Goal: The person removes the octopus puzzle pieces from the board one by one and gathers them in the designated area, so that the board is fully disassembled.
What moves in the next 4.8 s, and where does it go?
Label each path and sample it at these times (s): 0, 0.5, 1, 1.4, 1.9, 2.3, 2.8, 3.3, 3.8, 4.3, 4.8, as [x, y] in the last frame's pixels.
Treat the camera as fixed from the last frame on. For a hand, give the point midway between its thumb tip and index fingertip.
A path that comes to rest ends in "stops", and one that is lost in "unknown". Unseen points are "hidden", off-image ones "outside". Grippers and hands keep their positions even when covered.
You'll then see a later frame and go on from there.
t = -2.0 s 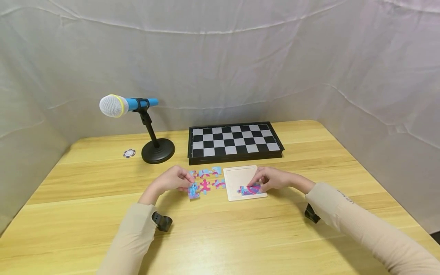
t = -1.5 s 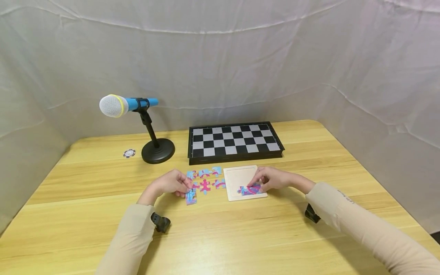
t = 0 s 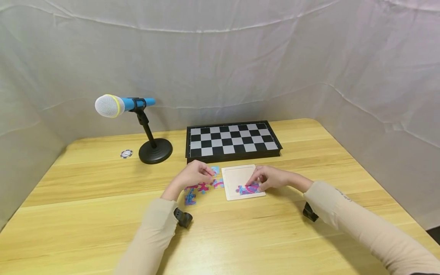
left hand: [214, 178] [229, 179] [237, 183] [238, 186] [239, 188] [240, 188] [240, 188] [240, 187] [242, 186] [242, 183] [236, 182]

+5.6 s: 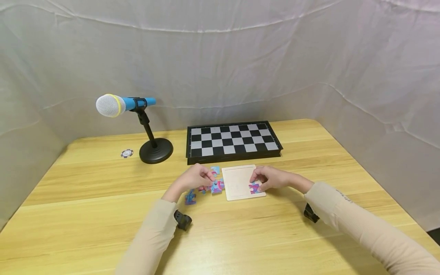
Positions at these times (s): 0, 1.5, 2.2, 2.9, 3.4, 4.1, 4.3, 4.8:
blue and purple edge puzzle piece: [217, 187] [205, 199] stops
left hand: [214, 184] [201, 195] [210, 188] [225, 183] [240, 182] [250, 183] stops

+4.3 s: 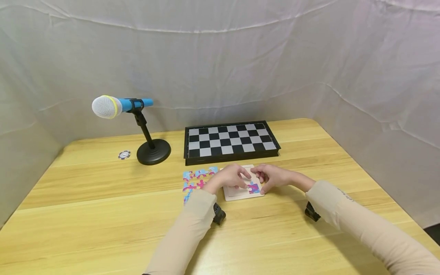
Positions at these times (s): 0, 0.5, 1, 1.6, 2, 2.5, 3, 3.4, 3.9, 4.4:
pink and purple corner puzzle piece: [254, 188] [254, 188] [254, 188] [254, 188] [254, 188] [251, 187] [238, 187] [228, 188] [220, 191] [219, 197]
left hand: [250, 183] [251, 185] [252, 183] [254, 182] [255, 182] [251, 180] [241, 179] [231, 181] [223, 184] [220, 189]

